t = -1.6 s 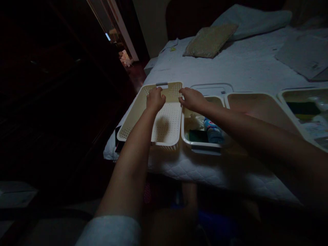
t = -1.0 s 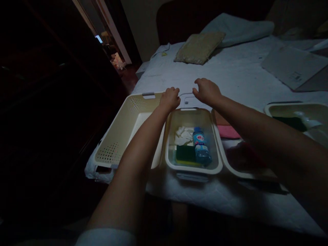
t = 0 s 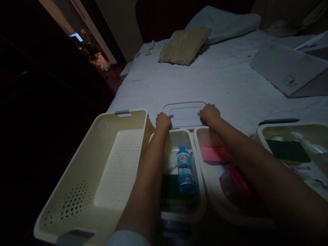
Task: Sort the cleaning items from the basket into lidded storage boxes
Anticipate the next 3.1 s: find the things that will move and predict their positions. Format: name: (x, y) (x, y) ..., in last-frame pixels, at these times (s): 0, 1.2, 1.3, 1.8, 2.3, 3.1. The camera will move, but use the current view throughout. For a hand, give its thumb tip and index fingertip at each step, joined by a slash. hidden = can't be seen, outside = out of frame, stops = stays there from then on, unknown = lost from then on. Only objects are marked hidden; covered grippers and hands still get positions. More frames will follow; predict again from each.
small white lid with grey handle: (186, 113) (188, 109) (188, 108) (181, 98) hidden outside
left hand: (169, 116)/(163, 116) (161, 115)/(160, 108) (161, 114)/(159, 107) (140, 108)/(138, 102) (120, 192)/(118, 175) (139, 202)/(146, 191)

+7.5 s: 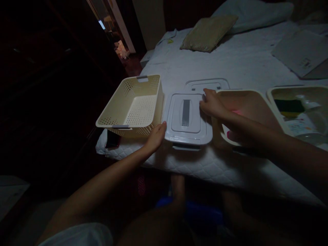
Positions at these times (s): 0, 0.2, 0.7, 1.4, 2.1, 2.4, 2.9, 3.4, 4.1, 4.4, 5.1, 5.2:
left hand: (169, 121)/(167, 132) (167, 122)/(167, 133) (169, 124)/(170, 135) (166, 124)/(166, 136) (171, 147)/(178, 144) (173, 149)/(177, 145) (170, 146)/(177, 144) (176, 150)/(178, 140) (181, 152)/(176, 142) (181, 151)/(176, 141) (184, 143)/(178, 141) (184, 133)/(181, 130)
right hand: (201, 101)/(200, 95) (198, 103)/(195, 99) (199, 107)/(194, 104) (185, 155)/(182, 141) (194, 148)/(186, 142) (194, 148)/(186, 141) (194, 146)/(189, 142) (189, 149)/(191, 140) (188, 152)/(193, 141) (188, 151)/(193, 142) (189, 148)/(194, 145) (190, 150)/(194, 146)

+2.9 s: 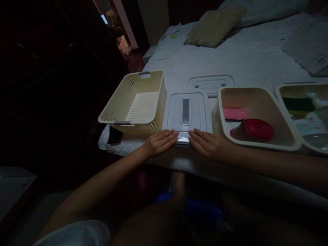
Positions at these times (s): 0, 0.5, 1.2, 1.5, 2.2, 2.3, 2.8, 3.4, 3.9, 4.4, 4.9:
left hand: (171, 143)/(179, 141) (177, 147)/(179, 137) (182, 149)/(177, 139) (182, 148)/(177, 138) (185, 140)/(179, 138) (186, 130)/(183, 127) (190, 118)/(187, 106) (190, 118)/(187, 106) (187, 113)/(181, 103) (186, 113)/(179, 103) unknown
right hand: (196, 143)/(190, 139) (190, 147)/(192, 138) (189, 149)/(195, 139) (189, 148)/(194, 139) (190, 145)/(196, 142) (191, 148)/(196, 143) (196, 109)/(195, 104) (182, 92)/(186, 93) (182, 94)/(187, 92) (182, 95)/(186, 94) (183, 94)/(185, 91)

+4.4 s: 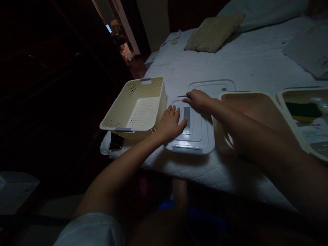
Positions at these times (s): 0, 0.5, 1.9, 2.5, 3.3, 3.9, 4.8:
small white lid with grey handle: (189, 123) (188, 123) (189, 123) (189, 112) (181, 109) stops
small cream storage box: (189, 143) (189, 143) (188, 140) (187, 132) (180, 127) stops
right hand: (183, 101)/(187, 100) (184, 100)/(186, 97) (199, 99)/(202, 97) (204, 94)/(204, 90) (195, 101)/(196, 100) (235, 88)/(233, 85) (235, 80)/(236, 79)

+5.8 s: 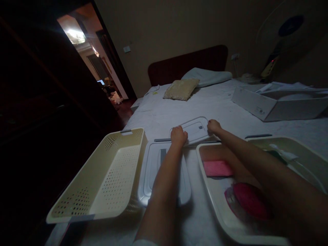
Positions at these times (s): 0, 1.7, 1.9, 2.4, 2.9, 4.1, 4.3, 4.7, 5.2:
medium white lid with grey handle: (192, 131) (268, 156) (272, 158) (277, 155) (249, 172) (230, 180) (229, 180) (229, 181) (225, 175)
medium cream storage box: (239, 189) (239, 188) (236, 188) (233, 188) (242, 197) (250, 234) (251, 237) (250, 236) (249, 235)
left hand: (185, 132)/(180, 130) (211, 175)/(207, 173) (205, 170)/(203, 168) (204, 172)/(203, 171) (201, 180)/(213, 183) (209, 197)/(211, 214) (210, 200)/(213, 222) (209, 199)/(211, 221) (209, 199)/(208, 219)
right hand: (206, 124)/(207, 125) (325, 183)/(327, 177) outside outside (308, 210)/(293, 203) (249, 199)/(241, 180) (248, 201)/(239, 181) (237, 177)/(228, 163) (216, 158)/(213, 147)

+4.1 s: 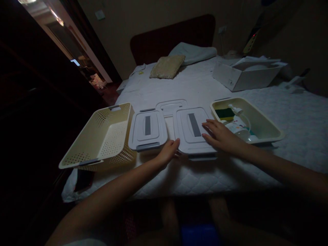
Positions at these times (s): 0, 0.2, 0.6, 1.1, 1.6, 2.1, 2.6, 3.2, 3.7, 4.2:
left hand: (179, 138)/(180, 148) (180, 139)/(181, 151) (179, 140)/(180, 151) (179, 140)/(178, 151) (191, 162)/(193, 154) (187, 159)/(191, 153) (187, 163)/(190, 155) (189, 164)/(190, 153) (190, 163)/(190, 153) (190, 161)/(191, 153)
right hand: (203, 134)/(202, 126) (203, 136)/(201, 128) (198, 123)/(195, 117) (188, 117)/(188, 111) (192, 121)/(190, 117) (213, 156)/(205, 149) (212, 154)/(206, 153) (212, 156)/(207, 152) (210, 157)/(206, 152) (209, 158)/(206, 152)

